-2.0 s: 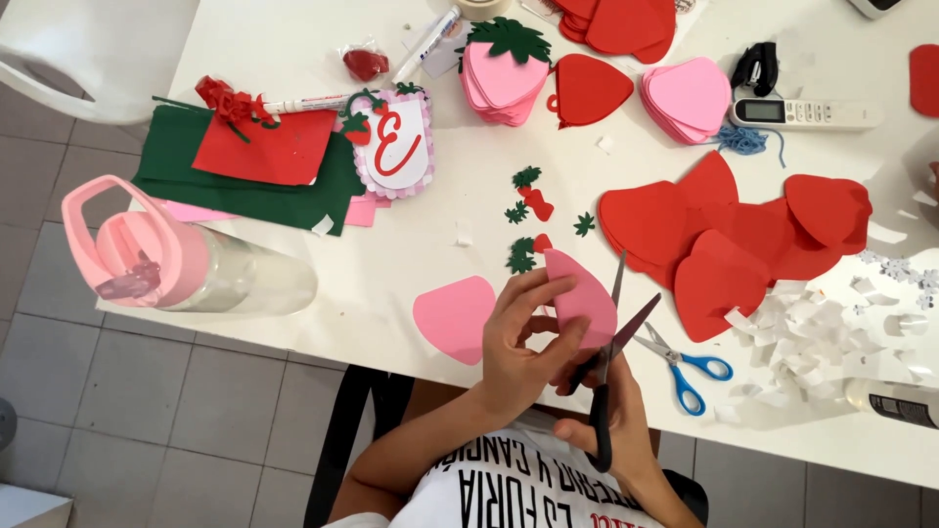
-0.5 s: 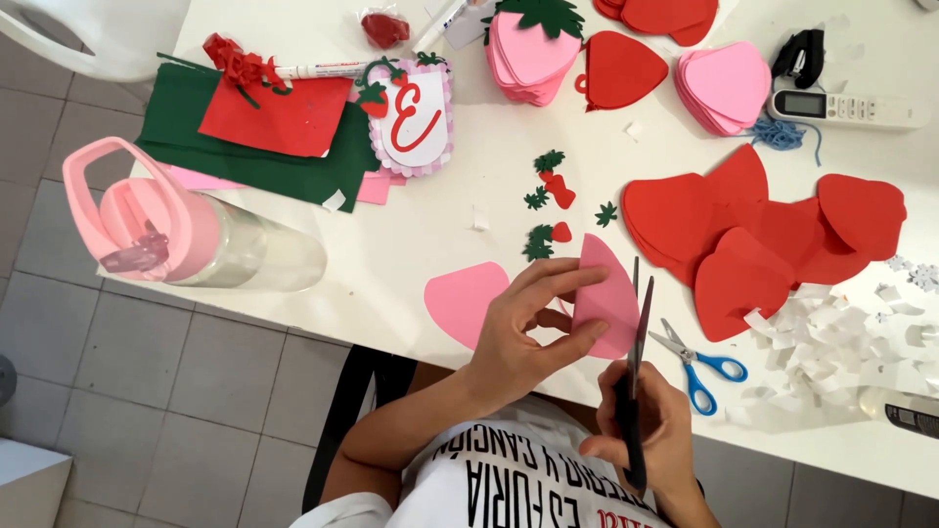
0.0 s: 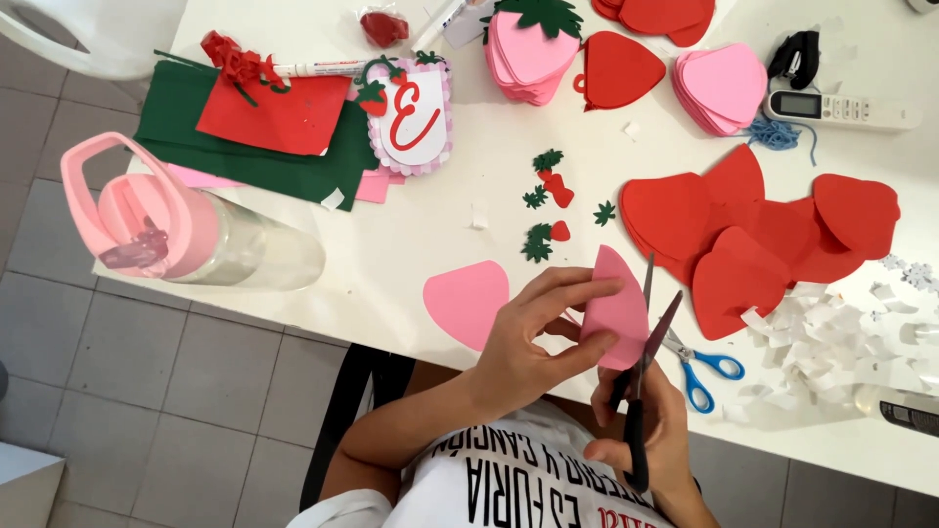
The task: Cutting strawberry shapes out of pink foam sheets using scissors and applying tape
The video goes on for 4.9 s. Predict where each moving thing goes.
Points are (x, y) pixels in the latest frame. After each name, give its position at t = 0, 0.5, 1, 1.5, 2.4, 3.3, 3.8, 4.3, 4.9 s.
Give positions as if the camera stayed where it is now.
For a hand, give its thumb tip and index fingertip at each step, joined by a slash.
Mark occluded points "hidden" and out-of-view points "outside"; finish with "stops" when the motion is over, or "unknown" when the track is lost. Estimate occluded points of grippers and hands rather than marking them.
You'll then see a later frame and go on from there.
black-handled scissors: (640, 373) (639, 376) (641, 380) (642, 383) (648, 387) (650, 393) stops
pink foam strawberry shape: (616, 308) (612, 307) (606, 310) (604, 312) (617, 341) (613, 343) (621, 364) (622, 369) (620, 373)
left hand: (607, 337)/(618, 288) (605, 338)/(614, 288) (600, 339)/(609, 298) (598, 341)/(611, 299) (608, 368)/(628, 322) (605, 370)/(626, 323) (611, 390)/(637, 329) (613, 397)/(639, 336) (612, 397)/(640, 338)
right hand: (594, 455)/(603, 370) (595, 458)/(609, 381) (593, 462)/(620, 402) (597, 457)/(619, 398) (604, 460)/(616, 381) (607, 454)/(618, 378) (617, 459)/(613, 372) (621, 462)/(617, 374) (617, 460)/(620, 376)

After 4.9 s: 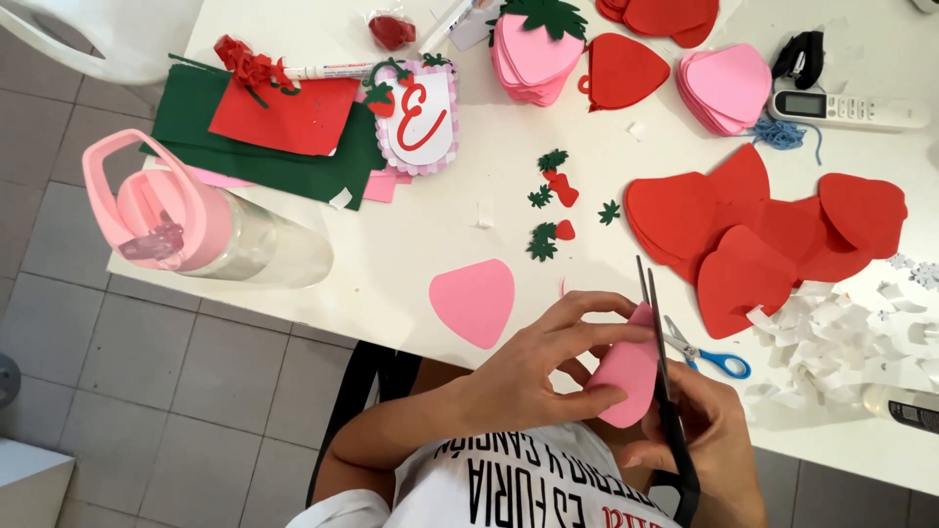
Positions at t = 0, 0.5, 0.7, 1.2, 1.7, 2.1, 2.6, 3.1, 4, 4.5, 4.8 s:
black-handled scissors: (663, 390) (667, 382) (666, 381) (667, 384) (668, 378) (670, 353) (626, 316) (625, 331) stops
pink foam strawberry shape: (627, 371) (629, 387) (626, 388) (622, 390) (612, 390) (603, 377) (519, 331) (494, 396) (505, 356) (484, 330) (495, 326)
left hand: (619, 394)/(646, 336) (619, 410)/(657, 354) (617, 412)/(655, 355) (610, 412)/(657, 357) (597, 410)/(650, 360) (588, 393)/(634, 348) (493, 364)/(522, 274) (440, 399)/(509, 339) (479, 342)/(496, 356) (467, 309)/(473, 290) (476, 310)/(483, 286)
right hand: (624, 458)/(627, 375) (618, 462)/(622, 359) (622, 462)/(626, 360) (621, 465)/(632, 344) (647, 474)/(630, 367) (628, 433)/(650, 376) (633, 372)/(636, 320) (613, 343)/(610, 314) (545, 379)/(548, 359) (549, 363)/(557, 305) (530, 368)/(540, 311)

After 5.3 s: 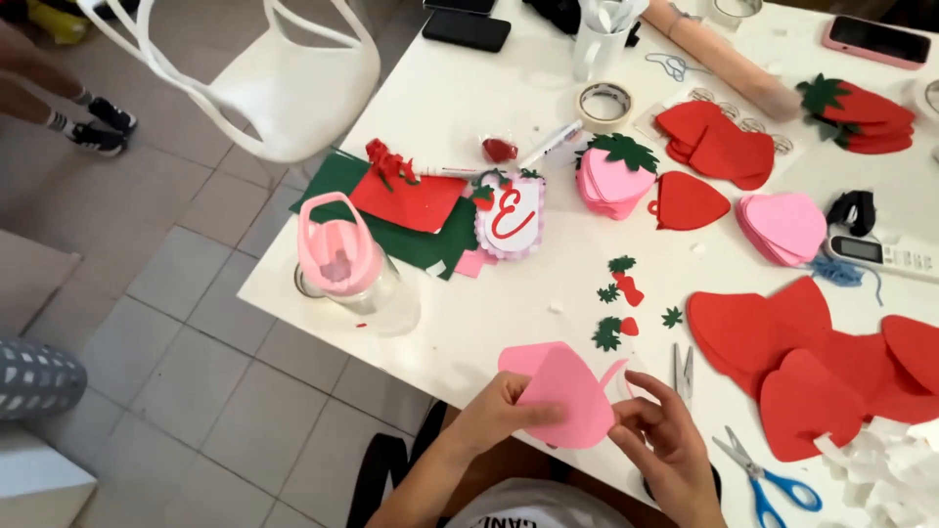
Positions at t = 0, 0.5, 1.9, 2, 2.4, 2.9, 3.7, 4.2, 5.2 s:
black-handled scissors: (684, 399) (684, 399) (778, 460) (776, 458) (771, 450) (779, 447) (784, 454) (779, 467) (775, 480)
pink foam strawberry shape: (566, 399) (576, 357) (711, 424) (708, 425) (706, 423) (703, 430) (691, 430) (685, 428) (685, 404)
left hand: (566, 413)/(543, 424) (570, 359)/(558, 381) (715, 421)/(723, 448) (711, 421)/(720, 450) (711, 419)/(717, 447) (701, 427)/(679, 453) (687, 422)/(689, 442) (681, 415)/(682, 432) (681, 399)/(648, 415)
right hand: (614, 430)/(626, 377) (706, 444)/(713, 424) (711, 523)/(714, 435) (706, 519)/(715, 434) (702, 507)/(709, 429) (703, 507)/(719, 426) outside/(711, 451) outside/(718, 494) outside/(723, 498)

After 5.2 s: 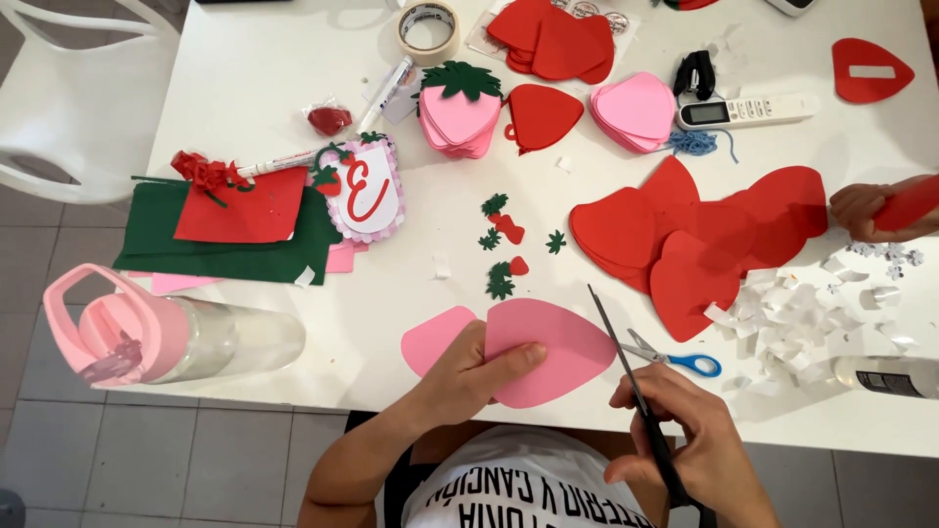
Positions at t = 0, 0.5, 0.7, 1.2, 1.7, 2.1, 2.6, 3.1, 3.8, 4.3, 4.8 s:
black-handled scissors: (640, 399) (610, 351) (629, 366) (591, 411) (593, 405) (591, 403) (629, 365) (631, 341) (624, 338) stops
pink foam strawberry shape: (547, 352) (510, 345) (499, 353) (514, 385) (519, 380) (505, 383) (487, 366) (470, 375) (492, 431) (476, 440) (411, 397)
left hand: (540, 350)/(517, 376) (508, 350)/(473, 379) (496, 359)/(480, 383) (505, 388)/(499, 418) (508, 383)/(508, 409) (501, 382)/(476, 408) (481, 369)/(447, 390) (469, 380)/(433, 405) (473, 432)/(481, 425) (475, 427)/(477, 437) (394, 384)/(408, 381)
right hand: (600, 475)/(619, 414) (629, 410)/(615, 354) (599, 433)/(614, 359) outside/(555, 412) (587, 511)/(558, 412) (583, 502)/(573, 430) (594, 406)/(613, 347) (639, 397)/(633, 345) (517, 448)/(507, 431) (490, 472)/(490, 460) (492, 427)/(480, 389)

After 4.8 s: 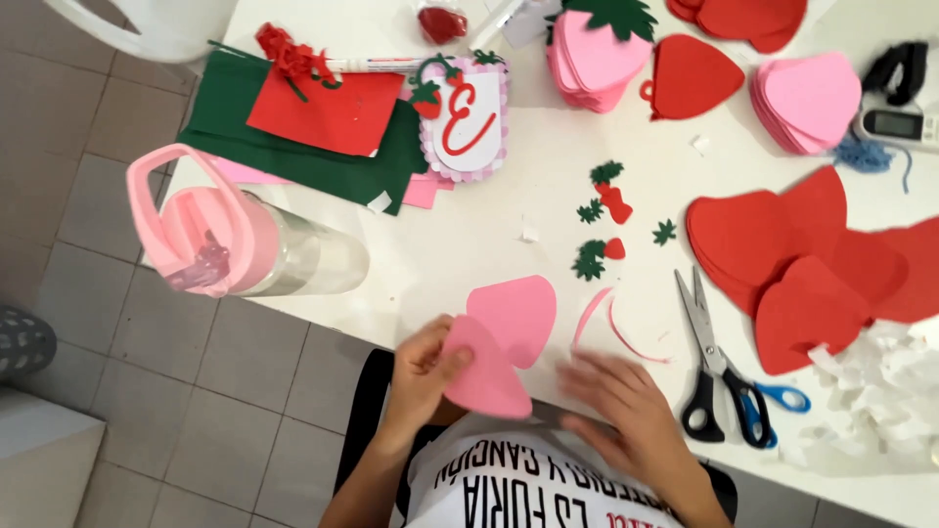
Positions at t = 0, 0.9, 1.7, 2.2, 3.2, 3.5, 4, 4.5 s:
pink foam strawberry shape: (481, 370) (515, 322) (515, 316) (516, 315) (510, 317) stops
left hand: (468, 353)/(478, 350) (499, 357)/(476, 299) (494, 340)/(480, 302) (488, 337)/(480, 302) (499, 337)/(473, 297) (499, 337)/(478, 302) stops
right hand: (562, 424)/(560, 382) (543, 316)/(549, 284) (549, 307)/(552, 281) (530, 324)/(548, 278) (521, 331)/(536, 286) (519, 331)/(542, 278) (522, 349)/(546, 284) (517, 355)/(540, 311)

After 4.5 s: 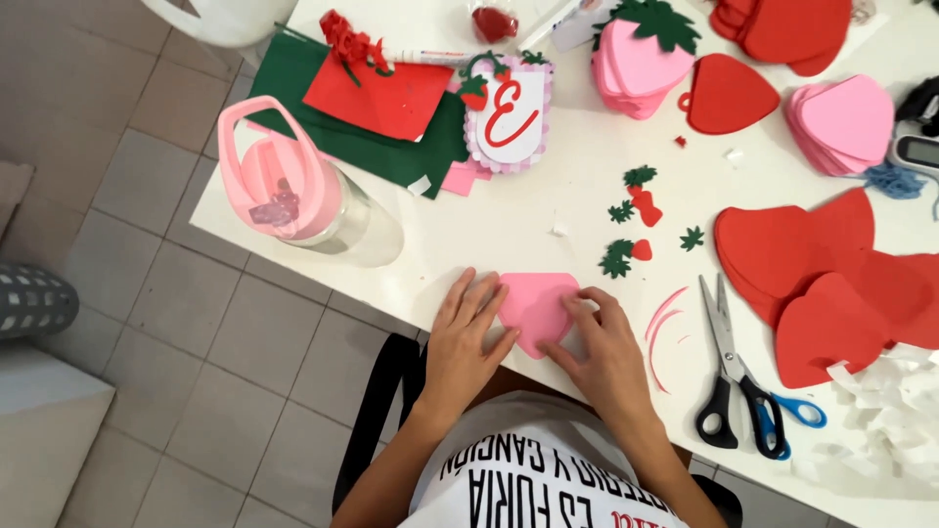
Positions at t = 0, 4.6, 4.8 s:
pink foam strawberry shape: (537, 311) (524, 266) (524, 266)
white tape roll: hidden (655, 472) (624, 477)
left hand: (520, 328)/(507, 289) (641, 518)/(670, 445) (645, 521)/(655, 462)

